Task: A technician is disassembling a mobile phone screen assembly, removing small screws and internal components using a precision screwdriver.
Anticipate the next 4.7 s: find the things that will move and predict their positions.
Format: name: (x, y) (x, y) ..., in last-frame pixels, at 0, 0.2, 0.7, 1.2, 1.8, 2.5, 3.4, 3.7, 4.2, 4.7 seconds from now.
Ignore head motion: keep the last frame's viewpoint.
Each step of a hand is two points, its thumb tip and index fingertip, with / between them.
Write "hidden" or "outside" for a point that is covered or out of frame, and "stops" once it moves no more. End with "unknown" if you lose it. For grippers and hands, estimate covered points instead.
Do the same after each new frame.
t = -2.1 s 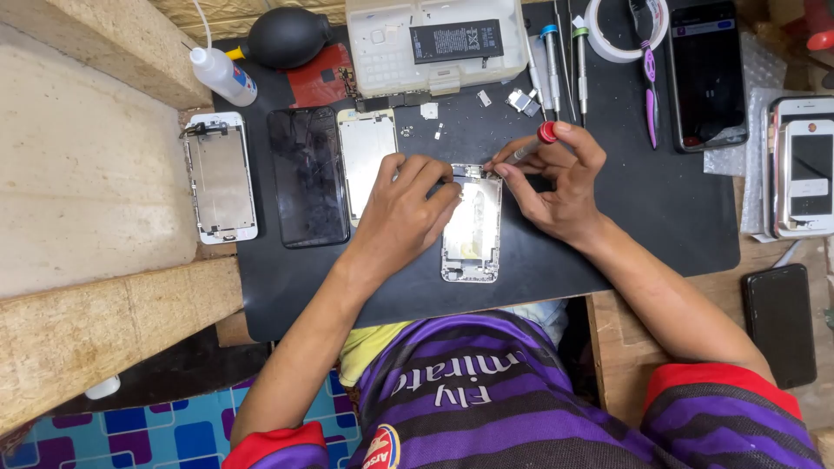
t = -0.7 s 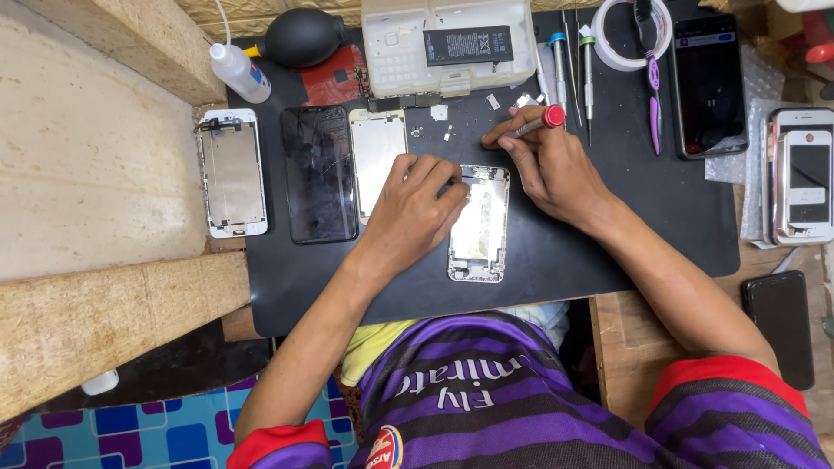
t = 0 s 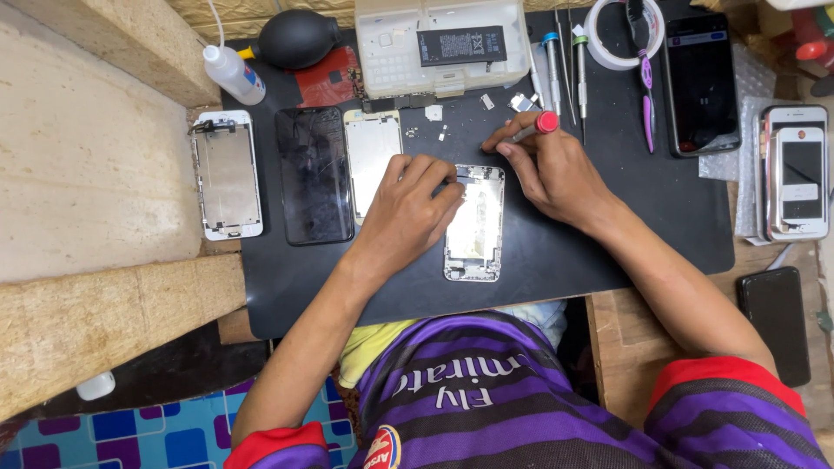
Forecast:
red-capped precision screwdriver: (523, 134) (556, 138) (531, 134) (550, 150) (550, 133) (565, 138) (567, 134) (562, 135) (586, 124) (555, 141)
right hand: (500, 145)/(509, 137) (534, 146)/(543, 138) (509, 143)/(514, 135) (529, 155)/(535, 149) (526, 141)/(531, 132) (541, 144)/(549, 137) (544, 140)/(551, 131) (539, 141)/(547, 132) (559, 131)/(569, 119) (528, 156)/(544, 135)

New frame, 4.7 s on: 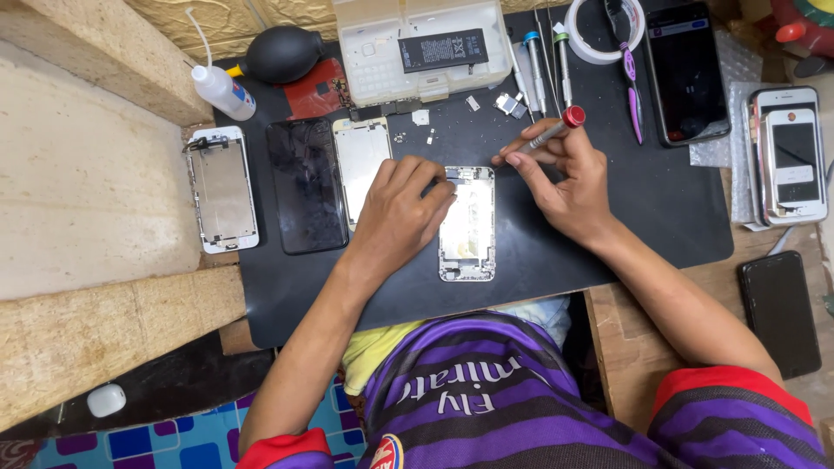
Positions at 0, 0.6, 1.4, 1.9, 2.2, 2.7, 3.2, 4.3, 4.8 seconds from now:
red-capped precision screwdriver: (540, 139) (533, 135) (581, 125) (546, 137) (535, 136) (540, 132) (523, 142) (511, 138) (505, 146)
left hand: (447, 193)/(451, 192) (448, 189)/(449, 190) (448, 185)/(445, 192) (453, 178)/(443, 190) (451, 178)/(442, 189) (454, 171)/(445, 185) (453, 181)/(452, 182) (448, 192)/(450, 188) (449, 196)/(450, 190)
right hand: (513, 155)/(528, 134) (508, 156)/(541, 101) (558, 135)/(623, 76) (524, 153)/(584, 88) (514, 150)/(577, 91) (518, 144)/(577, 89) (506, 154)/(557, 100) (500, 146)/(525, 94) (496, 156)/(518, 106)

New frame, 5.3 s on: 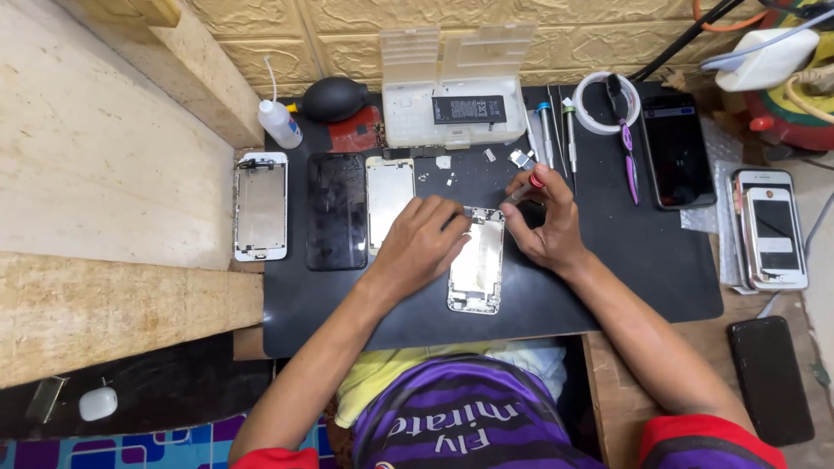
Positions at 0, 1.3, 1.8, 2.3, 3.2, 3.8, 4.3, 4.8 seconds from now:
red-capped precision screwdriver: (520, 194) (519, 189) (517, 192) (532, 188) (527, 191) (564, 167) (550, 178) (535, 188)
right hand: (506, 202)/(539, 162) (513, 199)/(536, 157) (518, 199)/(537, 156) (518, 195)/(563, 152) (513, 201)/(552, 157) (542, 174)/(613, 137) (532, 181)/(545, 174) (518, 192)/(529, 187)

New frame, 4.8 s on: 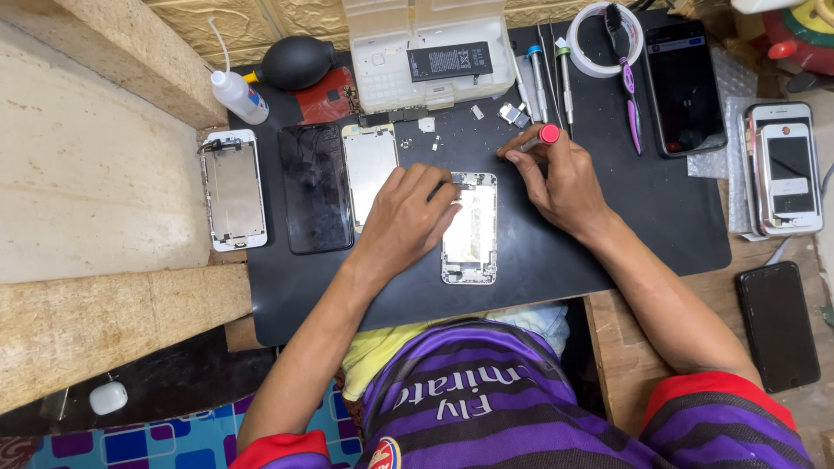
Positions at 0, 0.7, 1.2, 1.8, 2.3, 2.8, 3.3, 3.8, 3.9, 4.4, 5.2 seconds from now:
red-capped precision screwdriver: (526, 145) (514, 158) (531, 144) (528, 156) (522, 154) (522, 151) (523, 150) (522, 152) (525, 151) (548, 140) (497, 191)
right hand: (507, 151)/(519, 144) (496, 159)/(510, 153) (513, 147)/(523, 145) (499, 165)/(518, 157) (494, 163)/(513, 154) (497, 160)/(515, 151) (499, 163)/(515, 152) (496, 164)/(512, 153) (499, 162)/(515, 153) (529, 147)/(531, 137) (488, 196)/(481, 186)

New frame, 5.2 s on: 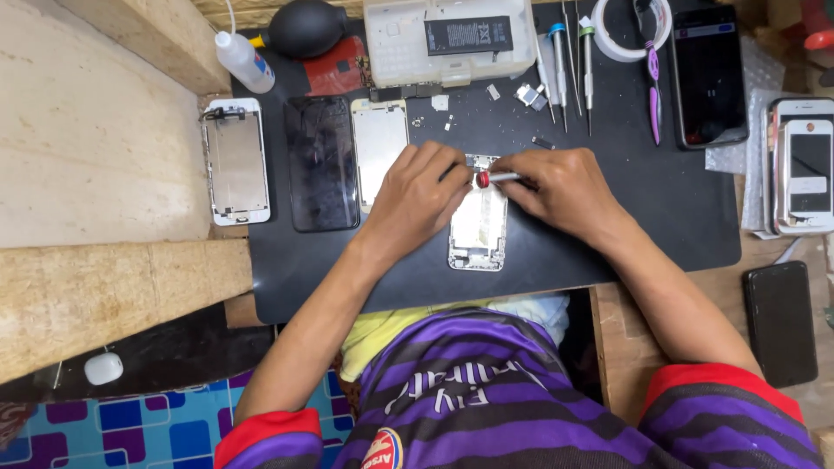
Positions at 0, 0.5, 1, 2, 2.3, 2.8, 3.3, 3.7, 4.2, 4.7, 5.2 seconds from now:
red-capped precision screwdriver: (513, 176) (563, 130) (540, 138) (619, 72) (627, 97) (618, 111) (619, 103) stops
right hand: (502, 181)/(496, 171) (538, 136)/(534, 131) (519, 143)/(512, 139) (617, 84)/(607, 77) (623, 103)/(622, 101) (605, 117)/(614, 106) (488, 166)/(492, 164) (487, 161)/(492, 164) (491, 166)/(493, 164) (490, 168)/(493, 165) (492, 170)/(497, 174)

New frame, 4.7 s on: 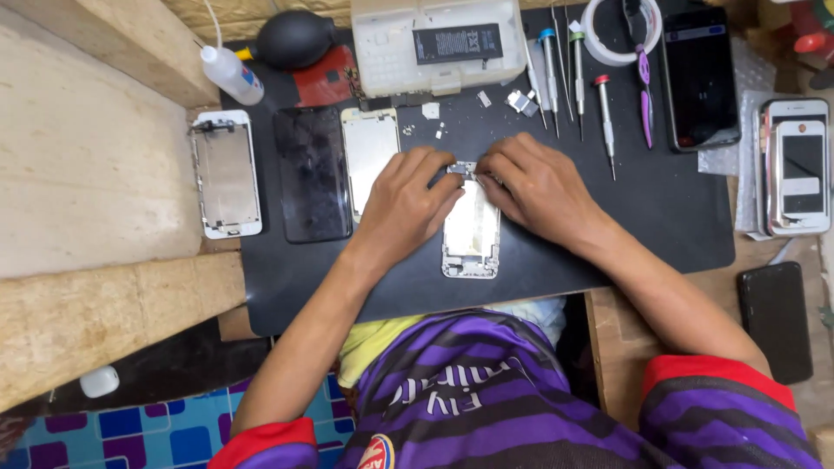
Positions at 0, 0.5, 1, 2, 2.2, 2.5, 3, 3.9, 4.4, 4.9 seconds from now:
small metal bracket: (473, 169) (469, 169) (545, 98) hidden hidden hidden (468, 139) stops
left hand: (454, 188)/(457, 182) (455, 189)/(455, 183) (461, 187)/(453, 181) (458, 187)/(452, 179) (459, 186)/(453, 179) (461, 187)/(455, 178) (448, 170)/(456, 178) (458, 180)/(465, 176) (449, 180)/(464, 176) (453, 174)/(466, 173)
right hand: (482, 174)/(484, 171) (484, 176)/(488, 181) (548, 106)/(547, 97) (503, 120)/(496, 126) (488, 134)/(481, 136) (469, 137)/(463, 136) (523, 160)/(519, 145) (493, 175)/(498, 171) (497, 175)/(500, 172) (504, 220)/(504, 220)

